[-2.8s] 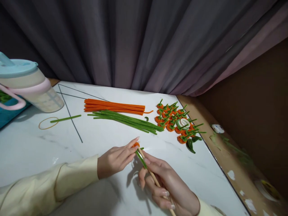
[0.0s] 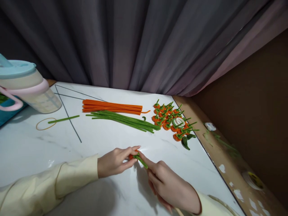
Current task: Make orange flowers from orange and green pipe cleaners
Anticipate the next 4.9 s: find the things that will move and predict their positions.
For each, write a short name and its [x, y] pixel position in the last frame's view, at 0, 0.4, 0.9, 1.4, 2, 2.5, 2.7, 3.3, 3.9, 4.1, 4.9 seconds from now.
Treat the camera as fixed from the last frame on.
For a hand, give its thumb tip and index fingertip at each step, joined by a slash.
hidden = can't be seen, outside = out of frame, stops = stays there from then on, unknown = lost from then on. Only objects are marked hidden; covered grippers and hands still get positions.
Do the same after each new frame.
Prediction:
orange pipe cleaner flower with green stem: [135, 156] [136, 155] [136, 156] [136, 156] [135, 152] [139, 156] [140, 162] [141, 165] [145, 161] stops
thin wooden stick: [178, 211] hidden hidden hidden [148, 145] [162, 144] stops
left hand: [134, 160]/[138, 156] [136, 159]/[137, 156] [137, 159]/[134, 156] [140, 158]/[136, 154] [136, 157]/[135, 152] [138, 162]/[139, 156] [141, 166]/[140, 159] [145, 169]/[139, 161] [145, 152]/[145, 152] [145, 158]/[149, 164] [146, 161]/[149, 161]
right hand: [149, 174]/[136, 154] [148, 167]/[136, 149] [154, 174]/[132, 155] [156, 174]/[134, 154] [154, 150]/[145, 141] [150, 163]/[141, 157] [151, 165]/[142, 156] [146, 161]/[142, 161] [150, 158]/[148, 159] stops

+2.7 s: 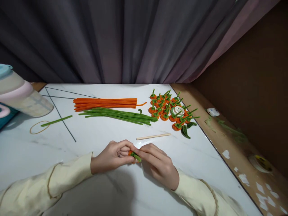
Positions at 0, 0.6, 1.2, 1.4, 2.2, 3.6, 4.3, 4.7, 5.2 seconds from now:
orange pipe cleaner flower with green stem: [134, 156] [136, 159] [138, 155] [139, 157] [139, 156] [139, 147] [130, 137] [130, 136] [128, 139]
left hand: [136, 160]/[135, 154] [139, 163]/[134, 155] [137, 145]/[141, 145] [139, 152]/[145, 158] [139, 155]/[144, 154] [138, 145]/[144, 143] [132, 134]/[128, 146] [130, 134]/[133, 142] [130, 135]/[134, 144]
right hand: [145, 158]/[134, 151] [140, 155]/[136, 155] [144, 151]/[141, 152] [145, 152]/[141, 153] [144, 152]/[141, 151] [146, 143]/[143, 148] [138, 141]/[129, 138] [138, 136]/[131, 136] [134, 140]/[129, 136]

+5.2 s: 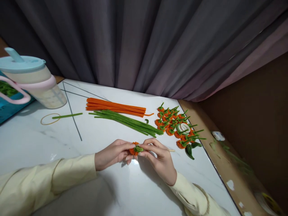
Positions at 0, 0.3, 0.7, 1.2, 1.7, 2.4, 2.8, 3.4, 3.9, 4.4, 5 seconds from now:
left hand: [138, 145]/[140, 155] [139, 148]/[139, 158] [139, 148]/[137, 160] [139, 149]/[142, 144] [139, 151]/[143, 148] [138, 147]/[140, 155] [138, 146]/[143, 153] [137, 147]/[139, 156] [138, 149]/[143, 156] [138, 147]/[141, 156] [139, 148]/[140, 158]
right hand: [141, 151]/[137, 146] [142, 151]/[137, 150] [140, 152]/[140, 152] [144, 150]/[140, 150] [144, 154]/[139, 149] [146, 152]/[138, 148] [144, 151]/[139, 151] [141, 151]/[139, 152] [142, 150]/[139, 152] [143, 148]/[140, 149] [141, 149]/[141, 149]

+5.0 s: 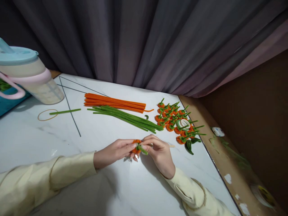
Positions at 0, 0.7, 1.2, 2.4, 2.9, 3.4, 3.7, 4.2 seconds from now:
orange pipe cleaner flower with green stem: [138, 147] [138, 145] [135, 150] stops
left hand: [139, 144]/[140, 154] [136, 143]/[140, 135] [132, 146]/[130, 153] [135, 150]/[130, 156] [135, 149]/[132, 154] [136, 149]/[133, 152] stops
right hand: [141, 145]/[141, 145] [144, 145]/[143, 152] [141, 150]/[139, 157] [141, 152]/[141, 158] [141, 150]/[139, 155] [145, 149]/[137, 150] [146, 148]/[138, 151] [140, 149]/[138, 152]

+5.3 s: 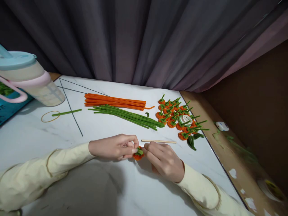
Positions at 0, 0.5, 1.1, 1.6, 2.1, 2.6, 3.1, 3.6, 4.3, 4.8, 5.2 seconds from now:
orange pipe cleaner flower with green stem: [139, 153] [141, 151] [141, 150] [139, 149] [139, 147] [139, 153] [139, 156] [138, 154] [137, 146] [138, 145] [138, 147]
left hand: [142, 150]/[135, 151] [134, 153]/[132, 159] [137, 146]/[134, 154] [142, 145]/[136, 153] [136, 139]/[132, 148] [128, 150]/[133, 154] [137, 154]/[133, 161] [139, 147]/[135, 154] [135, 142]/[134, 149] [134, 144]/[133, 149] [136, 144]/[133, 151]
right hand: [149, 153]/[143, 157] [154, 157]/[148, 162] [149, 154]/[148, 156] [144, 150]/[146, 154] [151, 153]/[146, 155] [151, 155]/[147, 157] [148, 156]/[144, 158] [145, 151]/[142, 154] [141, 147]/[142, 154] [141, 145]/[140, 150] [142, 150]/[141, 151]

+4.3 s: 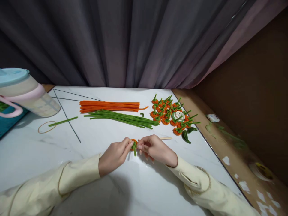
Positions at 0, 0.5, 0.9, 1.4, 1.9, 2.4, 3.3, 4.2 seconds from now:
orange pipe cleaner flower with green stem: [134, 145] [134, 144] [135, 147] [135, 149] [134, 151] [134, 150] [135, 158] [133, 163]
left hand: [132, 142]/[131, 149] [131, 144]/[131, 149] [132, 144]/[130, 151] [133, 146]/[130, 153] [134, 145]/[129, 153] [130, 147]/[130, 152] [138, 166]/[142, 153] [139, 158]/[138, 164]
right hand: [138, 146]/[138, 152] [138, 144]/[137, 150] [139, 149]/[138, 150] [139, 151]/[138, 152] [141, 149]/[138, 151] [137, 146]/[137, 152] [144, 161]/[141, 159] [153, 170]/[148, 169]

